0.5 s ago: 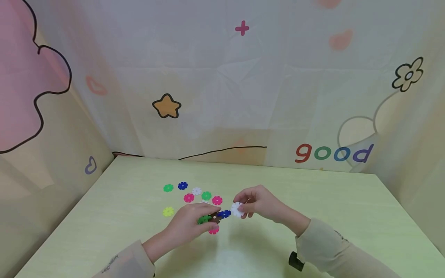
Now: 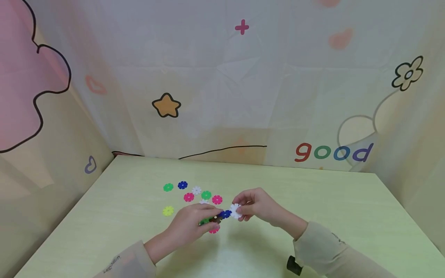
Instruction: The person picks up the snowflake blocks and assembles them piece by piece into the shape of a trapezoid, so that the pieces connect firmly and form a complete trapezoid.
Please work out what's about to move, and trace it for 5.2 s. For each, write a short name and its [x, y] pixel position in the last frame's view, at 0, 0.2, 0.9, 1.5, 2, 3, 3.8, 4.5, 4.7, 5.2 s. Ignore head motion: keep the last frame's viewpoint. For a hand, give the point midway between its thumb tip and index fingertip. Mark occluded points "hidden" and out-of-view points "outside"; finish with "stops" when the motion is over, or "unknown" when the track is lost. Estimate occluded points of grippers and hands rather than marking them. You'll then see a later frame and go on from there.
multicolored snowflake block assembly: [207, 221] [210, 221] [221, 222] [217, 221] [217, 217] [168, 209] [167, 210] [169, 213] [170, 213] [184, 219]
white snowflake block: [236, 211] [236, 211] [238, 215] [238, 212] [234, 203] [180, 178] [182, 181] [185, 184] [188, 186] [207, 197]
pink snowflake block: [214, 229] [214, 229] [214, 229] [214, 229] [214, 229] [214, 229] [213, 228] [222, 236] [228, 238] [240, 217]
left hand: [224, 214] [225, 216] [228, 218] [229, 214] [232, 206] [184, 183] [184, 186] [187, 187] [189, 188] [205, 200]
right hand: [235, 203] [235, 203] [238, 206] [238, 203] [235, 193] [216, 212] [214, 221] [224, 229] [231, 229] [240, 211]

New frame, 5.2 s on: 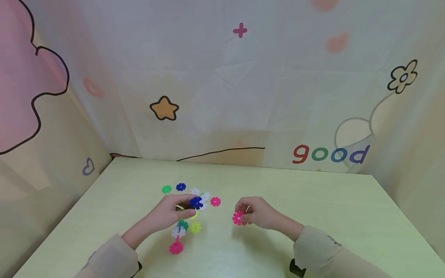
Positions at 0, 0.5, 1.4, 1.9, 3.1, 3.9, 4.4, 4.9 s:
multicolored snowflake block assembly: [182, 221] [190, 220] [200, 224] [206, 226] [177, 203] [152, 209] [158, 214] [160, 216]
white snowflake block: [205, 198] [217, 208] [219, 218] [221, 226] [196, 190] [173, 184] [182, 187] [186, 189]
pink snowflake block: [238, 219] [233, 206] [231, 215] [231, 222] [203, 184] [179, 179] [188, 182] [191, 185]
yellow snowflake block: [195, 227] [195, 227] [195, 227] [195, 227] [195, 227] [199, 226] [216, 223] [218, 225]
left hand: [203, 202] [213, 209] [223, 214] [226, 224] [204, 187] [182, 181] [189, 184] [192, 186]
right hand: [238, 212] [234, 200] [231, 209] [232, 216] [217, 193] [204, 228] [218, 215] [219, 220]

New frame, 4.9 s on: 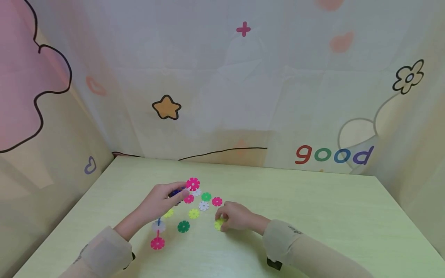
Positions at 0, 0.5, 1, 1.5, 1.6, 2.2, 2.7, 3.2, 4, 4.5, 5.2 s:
multicolored snowflake block assembly: [162, 215] [174, 220] [195, 221] [205, 224] [206, 225] [217, 230] [221, 231] [225, 233] [217, 232] [190, 224] [185, 226]
white snowflake block: [188, 189] [195, 190] [203, 192] [211, 193] [212, 194] [213, 200] [215, 202] [217, 203] [207, 203] [183, 196] [179, 199]
pink snowflake block: [193, 185] [196, 184] [207, 184] [211, 186] [212, 188] [213, 193] [213, 196] [214, 197] [204, 197] [180, 189] [178, 193]
yellow snowflake block: [220, 225] [232, 224] [235, 204] [228, 198] [227, 198] [222, 199] [221, 200] [221, 201] [213, 201] [187, 194] [184, 198]
left hand: [194, 186] [200, 190] [212, 188] [217, 191] [217, 191] [220, 195] [219, 190] [220, 192] [215, 195] [193, 188] [189, 191]
right hand: [220, 220] [233, 216] [236, 198] [231, 193] [229, 192] [226, 194] [224, 197] [225, 199] [218, 200] stops

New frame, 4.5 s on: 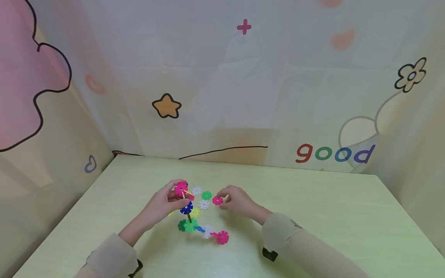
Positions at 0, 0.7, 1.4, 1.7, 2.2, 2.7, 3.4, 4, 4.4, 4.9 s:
multicolored snowflake block assembly: [191, 223] [185, 225] [195, 225] [203, 227] [208, 228] [213, 231] [227, 228] [228, 234] [226, 234] [195, 200]
white snowflake block: [184, 195] [179, 198] hidden hidden hidden [206, 207] hidden hidden hidden hidden
pink snowflake block: [181, 188] [178, 192] [187, 195] [194, 198] [201, 198] [204, 201] [203, 211] [206, 219] [202, 219] [170, 192]
yellow snowflake block: [188, 193] [185, 197] [194, 203] [202, 205] [207, 206] [212, 206] [215, 212] [217, 220] [213, 219] [179, 189]
pink snowflake block: [218, 201] [217, 201] [230, 216] [229, 210] [223, 212] [223, 208] [226, 212] [226, 219] [222, 218] [189, 186]
left hand: [194, 187] [190, 190] [200, 194] [207, 196] [212, 198] [216, 198] [220, 207] [223, 215] [222, 214] [190, 186]
right hand: [220, 198] [219, 197] [229, 211] [230, 206] [224, 204] [225, 201] [226, 205] [228, 213] [223, 213] [218, 203]

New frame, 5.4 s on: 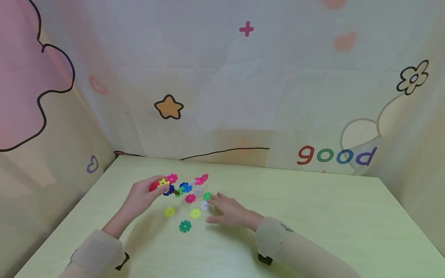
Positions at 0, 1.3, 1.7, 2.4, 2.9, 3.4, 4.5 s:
multicolored snowflake block assembly: [179, 192] [192, 201] [195, 202] [212, 221] [220, 224] stops
pink snowflake block: [154, 186] [168, 191] [170, 194] [190, 207] [198, 213] [202, 216] hidden
yellow snowflake block: [163, 183] [178, 189] [180, 191] [201, 207] [209, 213] [212, 215] [214, 218]
pink snowflake block: [172, 179] [187, 186] [189, 187] [211, 206] [220, 212] [223, 214] [225, 218]
light green snowflake block: [207, 197] [233, 211] [239, 212] [251, 200] [237, 209] [235, 211] [235, 217]
left hand: [173, 179] [188, 186] [190, 187] [210, 204] [219, 209] [221, 211] [222, 214]
right hand: [210, 205] [233, 207] [239, 206] [251, 195] [238, 202] [236, 203] [236, 209]

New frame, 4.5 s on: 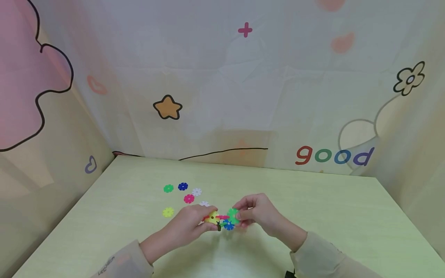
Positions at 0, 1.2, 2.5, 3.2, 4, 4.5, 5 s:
multicolored snowflake block assembly: [221, 225] [228, 227] [164, 186] [162, 189] [182, 199] [193, 206] [210, 220]
yellow snowflake block: [213, 218] [215, 221] [144, 180] [142, 183] [163, 189] [175, 194] [195, 206]
pink snowflake block: [223, 218] [225, 216] [151, 173] [149, 177] [172, 185] [184, 190] [205, 203]
light green snowflake block: [234, 216] [235, 215] [160, 169] [158, 172] [182, 182] [194, 188] [215, 203]
white snowflake block: [204, 204] [204, 204] [204, 204] [215, 208] [233, 210] [242, 212] [246, 202]
left hand: [221, 214] [231, 214] [163, 174] [161, 176] [182, 185] [193, 191] [212, 202]
right hand: [235, 208] [237, 205] [214, 208] [217, 207] [233, 207] [242, 205] [245, 196]

